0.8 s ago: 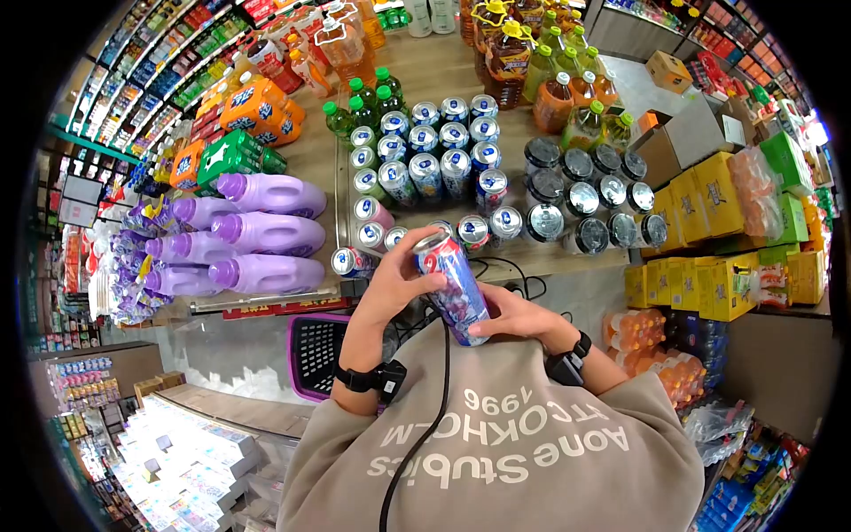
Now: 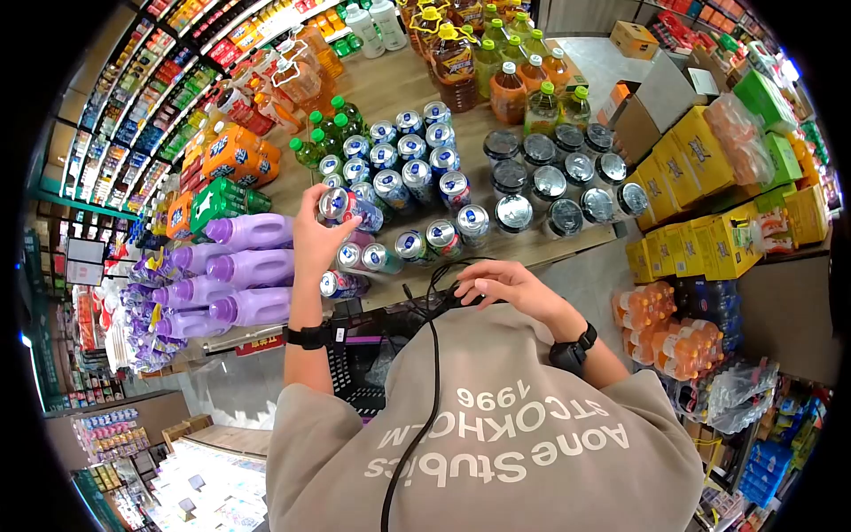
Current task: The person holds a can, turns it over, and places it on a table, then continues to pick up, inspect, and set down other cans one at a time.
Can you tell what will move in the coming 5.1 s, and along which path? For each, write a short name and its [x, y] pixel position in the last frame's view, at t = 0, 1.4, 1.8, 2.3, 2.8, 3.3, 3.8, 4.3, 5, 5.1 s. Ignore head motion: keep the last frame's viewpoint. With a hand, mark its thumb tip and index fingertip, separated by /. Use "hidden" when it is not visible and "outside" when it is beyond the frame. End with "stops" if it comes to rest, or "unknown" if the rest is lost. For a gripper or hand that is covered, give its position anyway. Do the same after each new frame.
blue and red drink can: [350, 210] [375, 226] stops
left hand: [357, 218]/[332, 191] [372, 236]/[359, 210] [342, 245]/[325, 220] [345, 282]/[323, 270] stops
right hand: [477, 283]/[460, 279] [464, 279]/[454, 276] [459, 282]/[450, 275] [443, 288]/[434, 282] [429, 294]/[422, 288] stops

